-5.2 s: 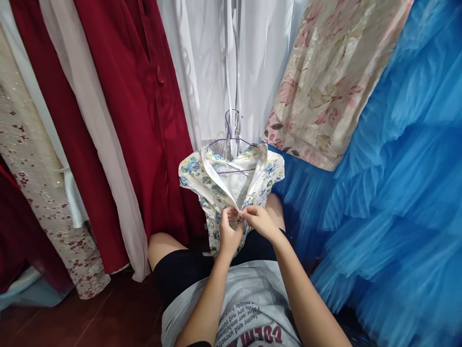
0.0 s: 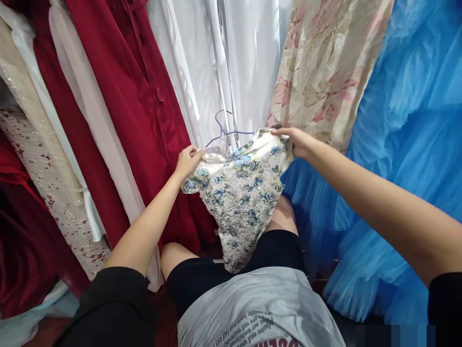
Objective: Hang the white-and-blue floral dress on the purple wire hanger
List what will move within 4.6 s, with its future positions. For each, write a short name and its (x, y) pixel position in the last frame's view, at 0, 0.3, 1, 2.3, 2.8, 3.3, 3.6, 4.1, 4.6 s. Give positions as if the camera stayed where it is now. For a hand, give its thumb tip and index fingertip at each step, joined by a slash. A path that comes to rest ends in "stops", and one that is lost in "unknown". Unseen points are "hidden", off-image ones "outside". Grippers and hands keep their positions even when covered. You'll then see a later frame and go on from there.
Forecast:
white-and-blue floral dress: (238, 193) (228, 223) (233, 202) (242, 204) (242, 209) (241, 203) (242, 204) (244, 205) (240, 199)
purple wire hanger: (225, 138) (187, 162) (250, 136) (233, 143) (235, 153) stops
left hand: (202, 151)/(198, 157) (191, 148)/(197, 163) unknown
right hand: (270, 136)/(268, 141) (241, 174)/(236, 178) (272, 163)/(278, 150) (276, 161)/(275, 143) (273, 177)/(268, 154) (244, 226)/(248, 223) (245, 227)/(250, 227) (248, 227)/(251, 226) (248, 181)/(243, 172)

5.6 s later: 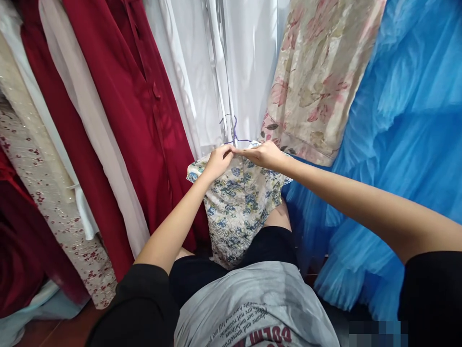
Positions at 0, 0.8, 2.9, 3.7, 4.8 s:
white-and-blue floral dress: (238, 198) (239, 201) (264, 247) (230, 204) (237, 194)
left hand: (233, 151)/(237, 152) (235, 144)/(236, 149) (256, 213)/(255, 227) (191, 180)/(189, 187) (206, 136)/(206, 140)

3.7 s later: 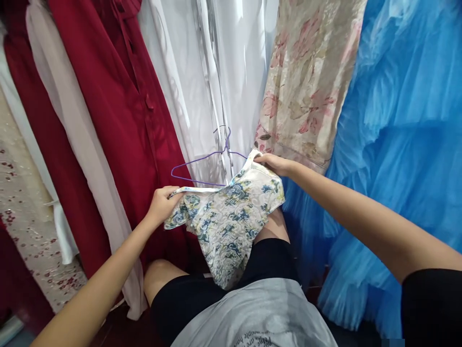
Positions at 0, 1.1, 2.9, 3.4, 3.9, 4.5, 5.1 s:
white-and-blue floral dress: (227, 217) (234, 206) hidden hidden (223, 227) (224, 226) (226, 221)
purple wire hanger: (224, 160) (236, 140) hidden hidden (215, 159) stops
left hand: (185, 193)/(183, 200) (201, 147)/(202, 151) unknown
right hand: (253, 162)/(252, 165) (272, 156)/(275, 164) (265, 266)/(251, 251) (259, 257)/(250, 250) (226, 239)/(236, 249) (232, 241)/(239, 250) (232, 247)/(237, 256)

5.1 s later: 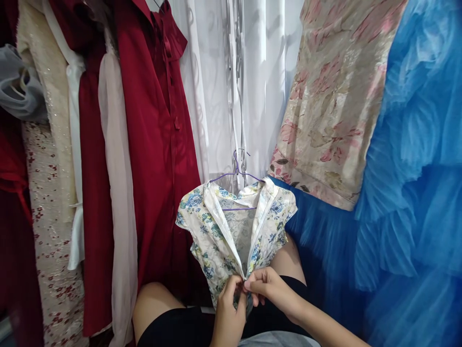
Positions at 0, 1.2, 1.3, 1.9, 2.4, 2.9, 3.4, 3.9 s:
white-and-blue floral dress: (237, 249) (235, 240) (234, 241) (242, 236) (238, 232) (258, 242) (273, 293) (270, 238)
left hand: (243, 287)/(246, 291) (226, 201)/(230, 191) (236, 188)/(239, 191) (183, 198)/(187, 201) unknown
right hand: (242, 282)/(247, 295) (238, 191)/(240, 198) (240, 191)/(243, 198) (244, 226)/(248, 234) (232, 232)/(232, 240) (249, 260)/(252, 255) (254, 294)/(255, 296) (301, 206)/(303, 208)

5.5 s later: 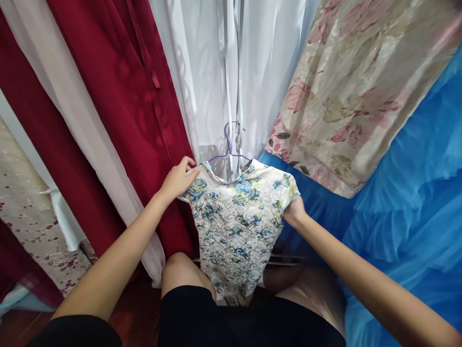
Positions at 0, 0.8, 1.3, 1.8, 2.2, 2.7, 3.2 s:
white-and-blue floral dress: (237, 222) (244, 215) (237, 217) (230, 219) (235, 231) (238, 228) (243, 222)
purple wire hanger: (230, 157) (216, 146) (236, 150) (257, 155) (240, 161) stops
left hand: (200, 171)/(198, 169) (201, 161)/(204, 160) unknown
right hand: (284, 180)/(271, 183) (286, 159)/(272, 165) (246, 231)/(245, 184) (281, 198)/(293, 178) (281, 197)/(282, 171) (240, 248)/(243, 264) (244, 249)/(241, 262)

